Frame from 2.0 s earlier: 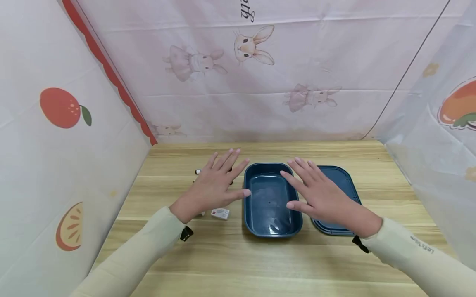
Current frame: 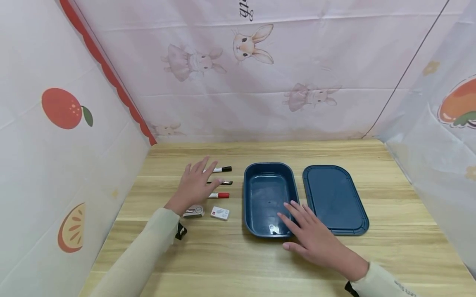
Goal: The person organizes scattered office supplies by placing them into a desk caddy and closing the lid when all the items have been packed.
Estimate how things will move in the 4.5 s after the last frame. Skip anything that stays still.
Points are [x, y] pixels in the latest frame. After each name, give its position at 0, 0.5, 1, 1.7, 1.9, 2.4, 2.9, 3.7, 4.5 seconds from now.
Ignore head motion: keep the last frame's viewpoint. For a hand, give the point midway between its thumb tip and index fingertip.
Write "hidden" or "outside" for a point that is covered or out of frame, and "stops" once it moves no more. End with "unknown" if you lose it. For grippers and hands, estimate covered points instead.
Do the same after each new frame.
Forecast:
white marker with black cap: [213, 170] [213, 170] [213, 170] [213, 170] [213, 170] [214, 170] [212, 170] [227, 166] [252, 170]
left hand: [217, 170] [210, 170] [203, 170] [197, 172] [197, 172] [197, 175] [196, 176] [209, 172] [233, 173]

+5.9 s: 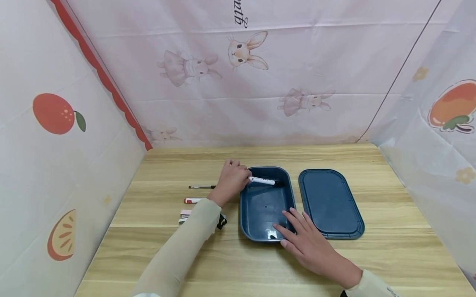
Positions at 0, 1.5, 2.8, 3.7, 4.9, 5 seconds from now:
left hand: [248, 179] [252, 179] [215, 177] [190, 187] stops

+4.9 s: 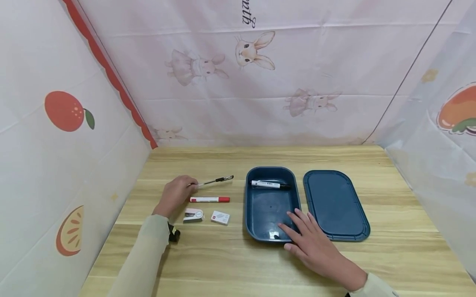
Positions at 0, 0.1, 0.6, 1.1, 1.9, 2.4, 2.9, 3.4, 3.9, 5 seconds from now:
thin black gel pen: [213, 181] [216, 180] [225, 177] [242, 181] [266, 185] [272, 189] stops
left hand: [195, 186] [196, 185] [207, 182] [222, 185] [244, 186] [252, 186] [251, 186] [253, 186] [256, 182] [239, 183]

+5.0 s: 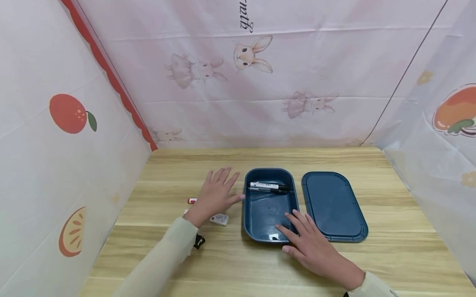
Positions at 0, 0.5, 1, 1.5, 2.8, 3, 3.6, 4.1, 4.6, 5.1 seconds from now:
white marker with red cap: [208, 200] [208, 200] [208, 200] [208, 200] [210, 202] [210, 199] [217, 188] [230, 184] [243, 182] [258, 185]
left hand: [238, 184] [220, 186] [204, 191] [193, 197] [192, 202] [191, 201] [197, 191] [209, 186] [221, 183] [237, 186]

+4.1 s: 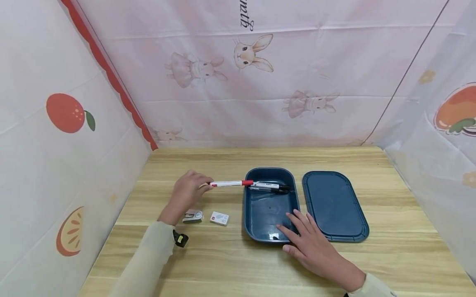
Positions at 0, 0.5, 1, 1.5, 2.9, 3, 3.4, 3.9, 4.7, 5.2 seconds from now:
white marker with red cap: [231, 183] [243, 181] [258, 185] [269, 188] [271, 194] stops
left hand: [210, 186] [221, 183] [238, 185] [249, 188] [253, 189] [254, 189] [256, 186] [250, 181] [219, 188] [208, 197]

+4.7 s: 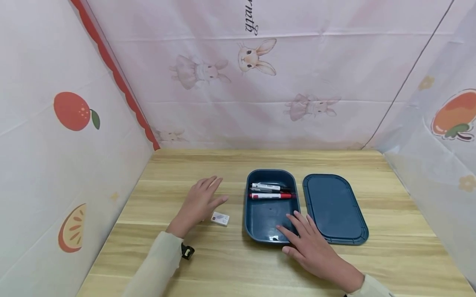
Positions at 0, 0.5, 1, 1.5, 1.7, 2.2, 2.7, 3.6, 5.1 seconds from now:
small pink and white stapler: [194, 216] [194, 216] [194, 216] [194, 216] [194, 216] [192, 215] [195, 215] [212, 197] [259, 196]
left hand: [221, 188] [210, 197] [198, 204] [189, 212] [188, 214] [187, 215] [188, 214] [206, 197] [252, 195]

